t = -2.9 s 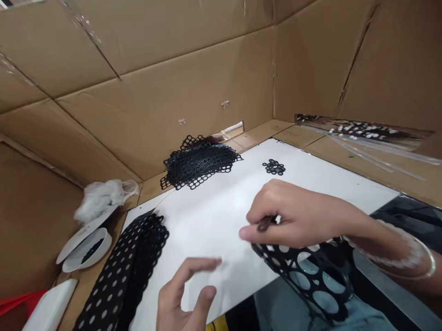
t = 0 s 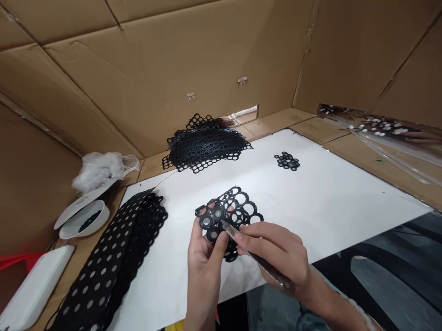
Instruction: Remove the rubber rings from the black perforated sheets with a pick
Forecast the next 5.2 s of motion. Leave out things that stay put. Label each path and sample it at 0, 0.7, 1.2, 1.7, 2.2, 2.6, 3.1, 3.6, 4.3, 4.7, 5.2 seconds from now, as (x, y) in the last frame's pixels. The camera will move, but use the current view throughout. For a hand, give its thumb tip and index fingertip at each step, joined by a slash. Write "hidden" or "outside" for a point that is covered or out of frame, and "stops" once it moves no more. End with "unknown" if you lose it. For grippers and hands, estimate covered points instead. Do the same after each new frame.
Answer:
black perforated rubber sheet: (227, 216) (237, 222) (233, 216) (233, 216) (231, 217) (228, 218) (230, 222) (234, 222) (242, 217) (241, 216) (241, 221)
flat metal pick: (257, 257) (280, 283) (272, 282) (275, 280) (276, 284) (279, 279) (281, 286) (279, 262) (274, 257) (270, 274) (275, 243)
left hand: (225, 227)/(212, 205) (234, 237)/(220, 206) (233, 232)/(217, 207) (231, 234)/(215, 207) (233, 237)/(220, 210) (233, 235)/(214, 211) (233, 235)/(214, 209) (238, 234)/(218, 207) (239, 231)/(235, 214) (243, 237)/(237, 219) (243, 236)/(232, 214)
right hand: (248, 248)/(234, 240) (245, 243)/(245, 259) (245, 241)/(248, 263) (245, 243)/(244, 261) (245, 246)/(244, 261) (246, 248)/(241, 263) (246, 246)/(248, 261) (248, 234)/(246, 245) (253, 240)/(247, 253) (243, 240)/(243, 254) (251, 227)/(246, 236)

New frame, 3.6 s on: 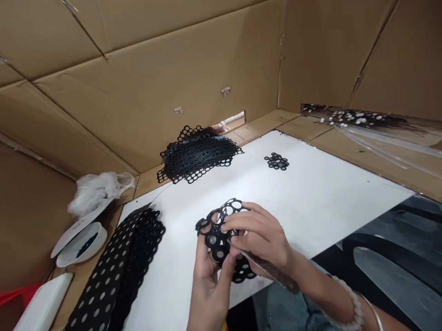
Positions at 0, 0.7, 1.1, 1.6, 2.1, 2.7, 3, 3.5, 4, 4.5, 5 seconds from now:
black perforated rubber sheet: (224, 231) (231, 226) (231, 224) (232, 230) (231, 236) (227, 230) (231, 234) (226, 222) stops
flat metal pick: (266, 267) (262, 262) (260, 279) (262, 248) (266, 244) (265, 248) (271, 233) (264, 258) (263, 259) (257, 286) (260, 270)
left hand: (228, 243)/(210, 217) (229, 240)/(226, 222) (233, 245)/(229, 228) (235, 244)/(225, 222) (223, 242)/(216, 222) (234, 244)/(222, 220) (231, 240)/(233, 227) (238, 247)/(228, 221) (237, 240)/(225, 218) (239, 245)/(229, 219) (239, 244)/(225, 219)
right hand: (236, 242)/(235, 253) (242, 247)/(236, 261) (233, 249)/(235, 262) (239, 235)/(234, 245) (242, 236)/(244, 247) (242, 232)/(241, 243) (245, 228)/(242, 238) (239, 248)/(238, 259) (237, 245)/(238, 257) (236, 246)/(240, 266) (235, 243)/(236, 257)

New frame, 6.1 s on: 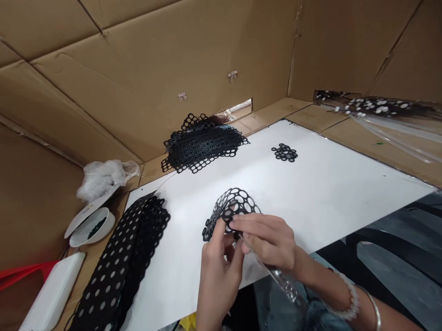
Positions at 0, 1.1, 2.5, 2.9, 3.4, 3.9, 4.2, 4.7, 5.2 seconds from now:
black perforated rubber sheet: (230, 209) (232, 218) (239, 228) (230, 221) (232, 217) (232, 219) (233, 220) (233, 220) (232, 215)
flat metal pick: (272, 270) (274, 268) (286, 221) (278, 243) (269, 273) (283, 222) (278, 214) (270, 253) (263, 270)
left hand: (241, 237)/(239, 219) (239, 236)/(232, 217) (236, 225)/(236, 216) (232, 223)/(226, 208) (243, 231)/(230, 210) (248, 225)/(233, 208) (247, 228)/(231, 212) (252, 233)/(233, 218) (238, 229)/(229, 207)
right hand: (245, 238)/(245, 255) (246, 236)/(248, 251) (258, 222)/(255, 231) (251, 235)/(251, 247) (246, 233)/(253, 253) (258, 213)/(251, 221) (254, 210)/(248, 216) (246, 230)/(242, 238) (246, 230)/(247, 249)

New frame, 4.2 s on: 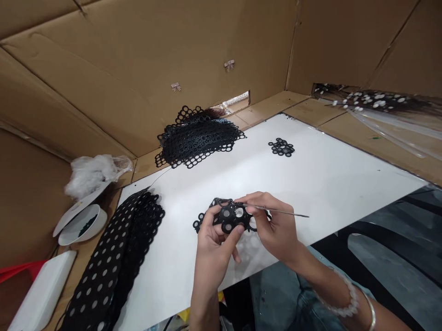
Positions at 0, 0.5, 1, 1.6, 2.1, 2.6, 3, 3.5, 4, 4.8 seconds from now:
black perforated rubber sheet: (229, 216) (229, 217) (227, 212) (217, 213) (231, 215) (226, 216) (230, 216) (231, 214) (230, 214) (228, 204)
flat metal pick: (275, 211) (266, 250) (259, 267) (266, 240) (370, 107) (306, 67) (311, 165) (290, 262) (284, 263) (276, 183)
small black rubber ring: hidden hidden hidden hidden (325, 127) (278, 81) hidden hidden hidden hidden
left hand: (243, 224)/(227, 208) (247, 230)/(228, 215) (233, 225)/(224, 203) (239, 220)/(224, 199) (249, 218)/(235, 196) (246, 213)/(231, 195) (240, 216)/(224, 193) (232, 223)/(213, 196) (229, 221)/(210, 196) (235, 214)/(232, 232)
right hand: (250, 207)/(244, 213) (242, 227)/(237, 235) (241, 227)/(242, 246) (248, 219)/(241, 231) (344, 107)/(335, 119) (287, 68)/(287, 65) (295, 173)/(291, 181) (259, 238)/(251, 242) (255, 239)/(250, 246) (254, 179)/(253, 187)

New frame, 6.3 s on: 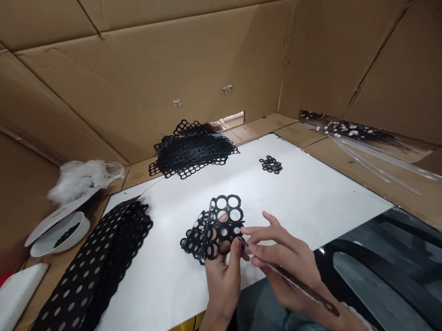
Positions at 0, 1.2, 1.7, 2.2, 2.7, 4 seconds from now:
black perforated rubber sheet: (215, 230) (223, 234) (227, 229) (220, 228) (231, 237) (228, 240)
flat metal pick: (290, 278) (284, 280) (306, 223) (280, 227) (281, 236) (270, 262)
left hand: (237, 235)/(239, 232) (246, 249)/(250, 225) (253, 243)/(264, 258) (247, 236)/(247, 226) outside/(202, 233) (236, 237)/(228, 214)
right hand: (255, 254)/(251, 260) (260, 249)/(250, 248) (283, 226)/(277, 231) (267, 227)/(263, 239) (265, 251)/(268, 267) (244, 251)/(237, 253)

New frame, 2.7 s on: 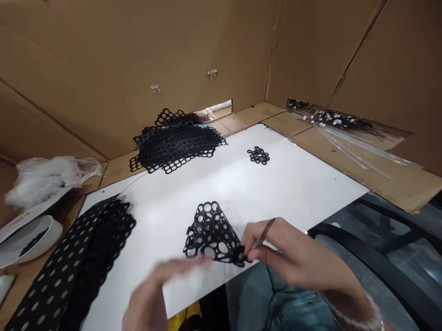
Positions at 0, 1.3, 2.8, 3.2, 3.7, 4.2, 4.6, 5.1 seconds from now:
black perforated rubber sheet: (213, 237) (211, 240) (226, 237) (219, 240) (226, 241) (211, 239) stops
flat metal pick: (262, 235) (249, 266) (272, 183) (267, 177) stops
left hand: outside/(182, 235) (220, 235)/(213, 211) (227, 237)/(223, 225) (233, 242)/(234, 235) (232, 241)/(230, 245) (232, 247)/(241, 241) (218, 236)/(231, 253) (220, 239)/(227, 265)
right hand: (248, 249)/(250, 266) (227, 250)/(218, 254) (275, 184)/(277, 183) (234, 229)/(225, 229) (285, 201)/(276, 209) (231, 240)/(224, 237) (225, 239)/(227, 239) (225, 259)/(228, 279)

